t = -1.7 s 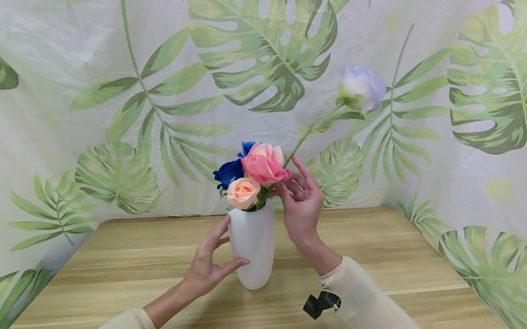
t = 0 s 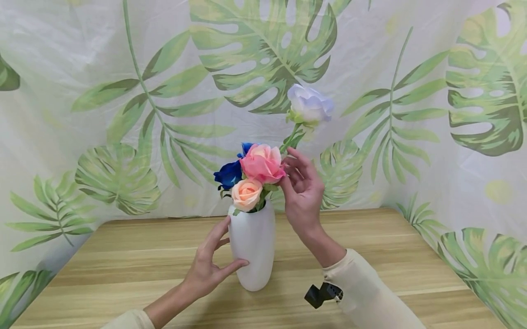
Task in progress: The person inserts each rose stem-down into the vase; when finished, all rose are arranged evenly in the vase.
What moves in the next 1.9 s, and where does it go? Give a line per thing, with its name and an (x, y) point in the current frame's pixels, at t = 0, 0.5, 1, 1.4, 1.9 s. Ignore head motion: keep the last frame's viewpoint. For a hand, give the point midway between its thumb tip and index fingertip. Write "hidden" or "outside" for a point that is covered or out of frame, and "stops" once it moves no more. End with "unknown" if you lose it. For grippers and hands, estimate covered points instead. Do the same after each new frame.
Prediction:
pale lavender rose: (310, 105) (313, 106) (281, 132) (285, 138) (281, 136)
right hand: (272, 162) (277, 154) (263, 178) (263, 180) (261, 176)

